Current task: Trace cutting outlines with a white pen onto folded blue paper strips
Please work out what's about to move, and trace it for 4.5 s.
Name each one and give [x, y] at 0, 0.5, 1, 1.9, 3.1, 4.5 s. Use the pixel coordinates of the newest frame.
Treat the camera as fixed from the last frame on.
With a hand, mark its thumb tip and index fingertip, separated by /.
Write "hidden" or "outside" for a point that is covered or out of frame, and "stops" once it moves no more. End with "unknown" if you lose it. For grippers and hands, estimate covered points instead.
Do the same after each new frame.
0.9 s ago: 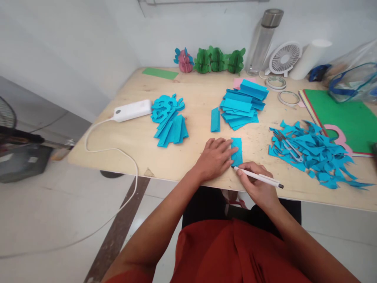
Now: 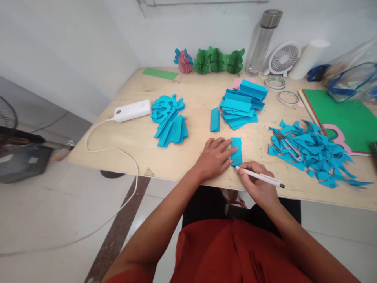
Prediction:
right hand: [240, 169]/[239, 171] [240, 169]/[238, 171] [240, 169]/[238, 171] [243, 169]/[241, 171] [248, 167]/[247, 169] [241, 170]/[240, 172]

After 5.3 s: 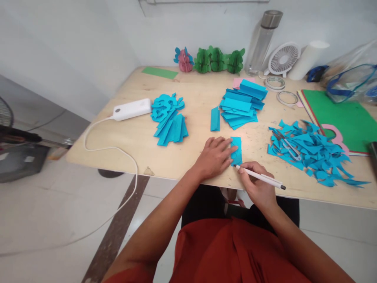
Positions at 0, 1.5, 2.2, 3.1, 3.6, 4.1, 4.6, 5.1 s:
white pen: [260, 177] [258, 167] [255, 160] [255, 162] [258, 163] [259, 165] stops
right hand: [242, 169]/[240, 170] [241, 161]/[237, 158] [237, 155]/[236, 155] [239, 156]/[237, 156] [241, 158]/[240, 158] stops

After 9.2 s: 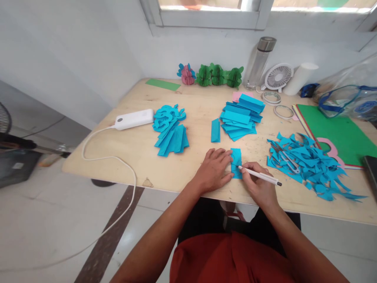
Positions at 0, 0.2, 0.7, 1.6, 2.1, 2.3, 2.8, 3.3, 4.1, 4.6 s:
white pen: [259, 175] [260, 176] [262, 178] [265, 177] [253, 183] [253, 184] [253, 184] [253, 185] [253, 159] [252, 159]
right hand: [243, 169]/[241, 170] [243, 170]/[242, 171] [244, 172]/[242, 174] [247, 169]/[243, 166] [241, 175]/[236, 165] [241, 174]/[237, 165] [241, 174]/[237, 165] [241, 175]/[237, 165] [237, 155]/[236, 155] [236, 155]/[235, 156]

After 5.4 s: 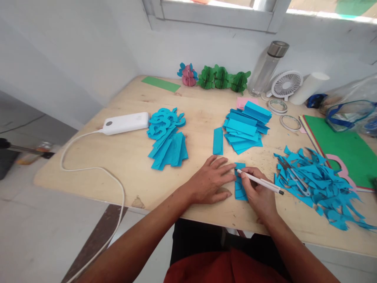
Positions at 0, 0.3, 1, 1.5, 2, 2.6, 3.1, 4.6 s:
white pen: [260, 182] [259, 183] [261, 186] [264, 190] stops
right hand: [243, 174]/[240, 173] [242, 175]/[240, 174] [245, 177]/[242, 176] [248, 181]/[245, 180] [248, 182]/[245, 181] [248, 182]/[245, 182] [247, 182]/[245, 182] [245, 181]/[241, 181]

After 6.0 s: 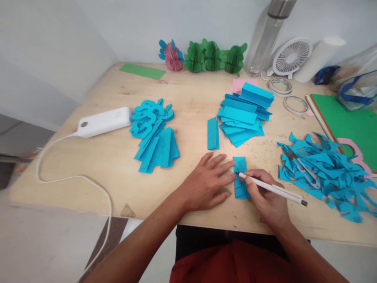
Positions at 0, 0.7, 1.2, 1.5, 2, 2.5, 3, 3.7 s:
white pen: [272, 189] [272, 190] [274, 190] [274, 189] [272, 188] [271, 188] [273, 189] [282, 200]
right hand: [247, 178]/[244, 178] [248, 179]/[245, 178] [249, 179]/[247, 179] [250, 179]/[247, 179] [247, 178]/[244, 179] [247, 178]/[244, 179] [249, 178]/[246, 177] [261, 184]/[255, 172]

